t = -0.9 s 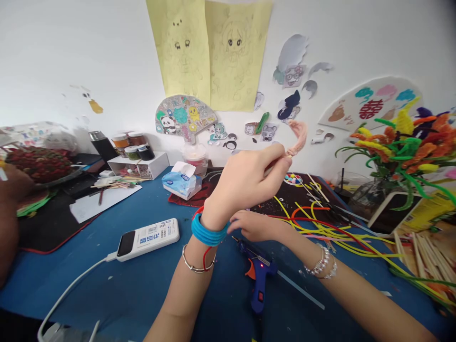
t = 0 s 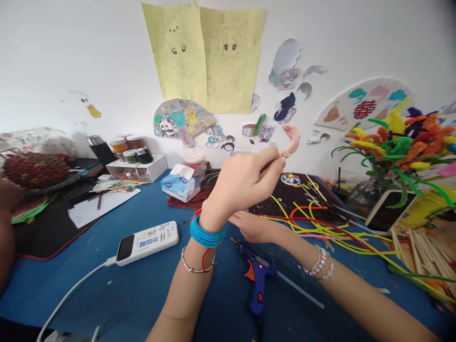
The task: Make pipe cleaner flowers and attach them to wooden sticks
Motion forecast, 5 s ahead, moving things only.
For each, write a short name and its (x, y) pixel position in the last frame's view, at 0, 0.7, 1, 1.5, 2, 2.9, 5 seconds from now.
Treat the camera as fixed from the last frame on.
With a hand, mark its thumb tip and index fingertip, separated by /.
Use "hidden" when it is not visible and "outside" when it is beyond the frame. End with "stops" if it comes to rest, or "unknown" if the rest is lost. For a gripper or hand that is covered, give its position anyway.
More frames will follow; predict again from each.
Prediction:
pale pink pipe cleaner flower: (293, 141) (299, 138) (289, 138) (271, 125) (275, 127) (285, 135) outside
blue hot glue gun: (259, 271) (259, 270) (265, 271) (293, 277) (292, 280) (364, 276) hidden
left hand: (283, 161)/(273, 178) (285, 164)/(274, 182) (277, 166)/(263, 185) (258, 157)/(246, 177) (262, 157)/(248, 177) (269, 162)/(256, 179) outside
right hand: (240, 228)/(222, 222) (252, 280)/(266, 296) (261, 287)/(266, 303) (285, 280)/(284, 304) (282, 281)/(283, 312) (327, 267)/(322, 288) unknown

